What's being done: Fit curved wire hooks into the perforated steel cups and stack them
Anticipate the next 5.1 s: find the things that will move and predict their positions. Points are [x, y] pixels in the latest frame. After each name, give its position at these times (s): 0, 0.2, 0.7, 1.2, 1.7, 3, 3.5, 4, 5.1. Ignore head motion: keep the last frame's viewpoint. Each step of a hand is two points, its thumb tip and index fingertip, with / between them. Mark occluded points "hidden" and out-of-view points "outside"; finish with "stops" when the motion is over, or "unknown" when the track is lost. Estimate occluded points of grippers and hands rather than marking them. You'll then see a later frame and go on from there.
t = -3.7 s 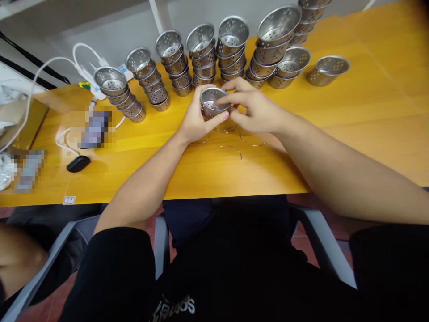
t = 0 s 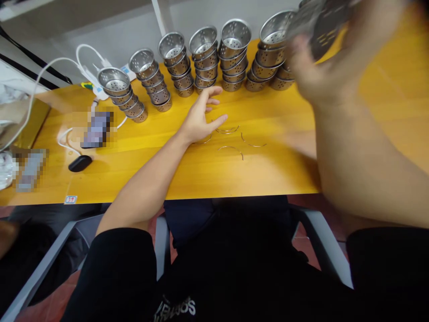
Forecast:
perforated steel cup: [318, 27] [227, 104] [204, 98] [212, 103] [207, 98] [203, 95] [208, 99] stops
curved wire hook: hidden hidden hidden hidden [216, 125] [229, 111] [234, 87] stops
left hand: [222, 117]/[219, 89] [231, 126]/[221, 85] [218, 108]/[207, 91] [223, 114]/[216, 97] [218, 104]/[213, 90] [214, 111]/[203, 73] [218, 110]/[207, 86] [217, 110]/[208, 79] [219, 115]/[210, 88]
right hand: [282, 32]/outside [212, 124]/[207, 89] [254, 136]/[242, 121] [222, 133]/[229, 130] [221, 126]/[220, 127] [224, 119]/[227, 115] [226, 96]/[236, 97] [228, 92]/[237, 96] [228, 90]/[230, 94]

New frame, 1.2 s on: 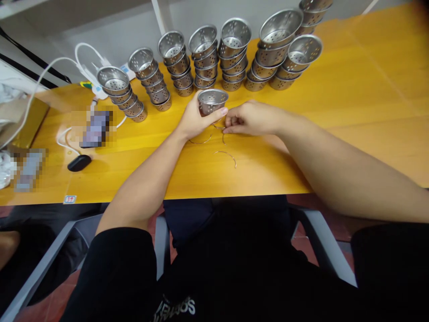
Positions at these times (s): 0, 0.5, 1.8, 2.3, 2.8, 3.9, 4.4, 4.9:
perforated steel cup: [212, 102] [207, 98] [204, 94] [208, 98] [210, 97] [210, 99] [219, 105] [219, 106]
curved wire hook: hidden [216, 125] [229, 111] [234, 86] [234, 84] [234, 85] [227, 95] [227, 98]
left hand: [224, 114]/[216, 96] [219, 104]/[213, 90] [214, 110]/[203, 71] [218, 109]/[207, 85] [217, 109]/[209, 78] [219, 114]/[210, 87] [230, 123]/[221, 90] [229, 125]/[221, 94]
right hand: [222, 133]/[229, 129] [221, 125]/[220, 126] [224, 118]/[227, 115] [227, 95]/[236, 96] [228, 91]/[237, 95] [228, 89]/[231, 93] [218, 96]/[220, 97] [217, 95]/[220, 97]

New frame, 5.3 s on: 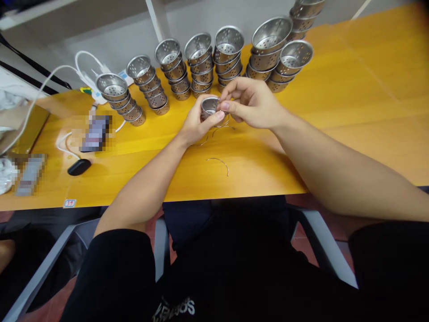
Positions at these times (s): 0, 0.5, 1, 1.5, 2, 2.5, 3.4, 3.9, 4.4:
perforated steel cup: [212, 109] [214, 110] [214, 110] [211, 106] [211, 106] [211, 106] [218, 106] [329, 24] [307, 46]
left hand: [218, 120]/[217, 101] [222, 125]/[218, 99] [222, 127]/[218, 99] [219, 119]/[211, 93] [221, 118]/[213, 93] [219, 121]/[213, 92] [223, 126]/[216, 89] [219, 117]/[211, 89] [216, 118]/[211, 90]
right hand: [221, 111]/[222, 104] [220, 119]/[228, 106] [218, 120]/[228, 107] [215, 110]/[219, 91] [220, 115]/[217, 103] [218, 122]/[209, 114] [211, 127]/[211, 84] [305, 49]/[318, 26] [279, 76]/[292, 46]

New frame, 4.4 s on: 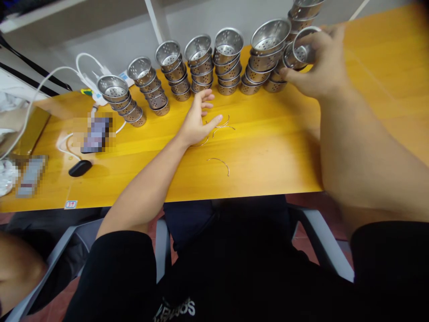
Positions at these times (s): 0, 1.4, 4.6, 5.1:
stack of perforated steel cups: [302, 15] [302, 15] hidden [327, 48]
left hand: [216, 118]/[211, 91] [217, 119]/[214, 96] [213, 119]/[213, 104] [213, 119]/[213, 104]
right hand: [278, 77]/[290, 47] [354, 33]/[346, 17] unknown

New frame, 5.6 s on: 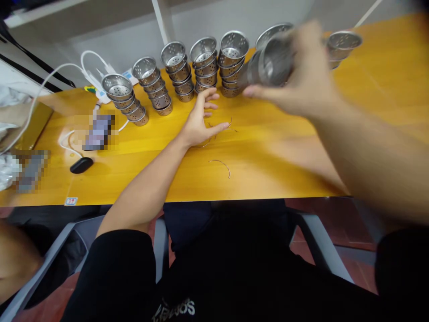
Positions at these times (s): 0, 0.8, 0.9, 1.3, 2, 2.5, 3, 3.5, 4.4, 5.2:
perforated steel cup: [256, 72] [210, 107] [210, 106] [206, 105] [210, 105] [211, 106] [210, 105] [207, 104] [216, 110] [222, 115]
perforated steel cup: [276, 61] [251, 108] [251, 108] [256, 106] [256, 106] [256, 106] [256, 106] hidden hidden hidden
curved wire hook: hidden hidden hidden [219, 128] [222, 134] [227, 135] [228, 131] [237, 104] [240, 97] [228, 106]
left hand: [225, 126]/[216, 91] [218, 119]/[208, 94] [218, 119]/[208, 94] [215, 115]/[204, 90] [216, 120]/[206, 92] [213, 123]/[208, 95] [213, 123]/[207, 94] [213, 119]/[206, 93] [224, 127]/[216, 98] [233, 134]/[224, 102]
right hand: [230, 106]/[248, 63] [242, 120]/[244, 97] [243, 121]/[245, 98] [225, 130]/[220, 128] [236, 140]/[234, 141] [239, 145]/[237, 144] [237, 138]/[230, 134] [225, 103]/[226, 101] [223, 103]/[225, 96] [223, 105]/[222, 100]

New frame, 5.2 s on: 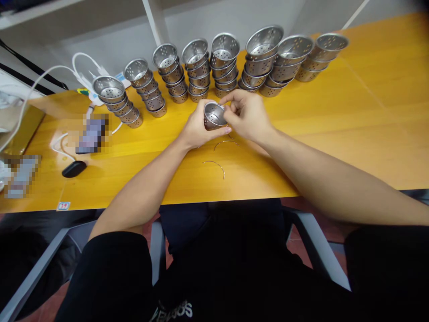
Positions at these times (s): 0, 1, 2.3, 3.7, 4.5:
perforated steel cup: [215, 116] [213, 115] [209, 110] [198, 109] [196, 112]
curved wire hook: [220, 107] [214, 118] [212, 109] hidden hidden
left hand: [226, 135]/[217, 104] [220, 130]/[218, 105] [218, 125]/[211, 99] [206, 117]/[193, 98] [209, 113]/[191, 79]
right hand: [215, 106]/[215, 102] [218, 124]/[224, 117] [216, 116]/[208, 101] unknown

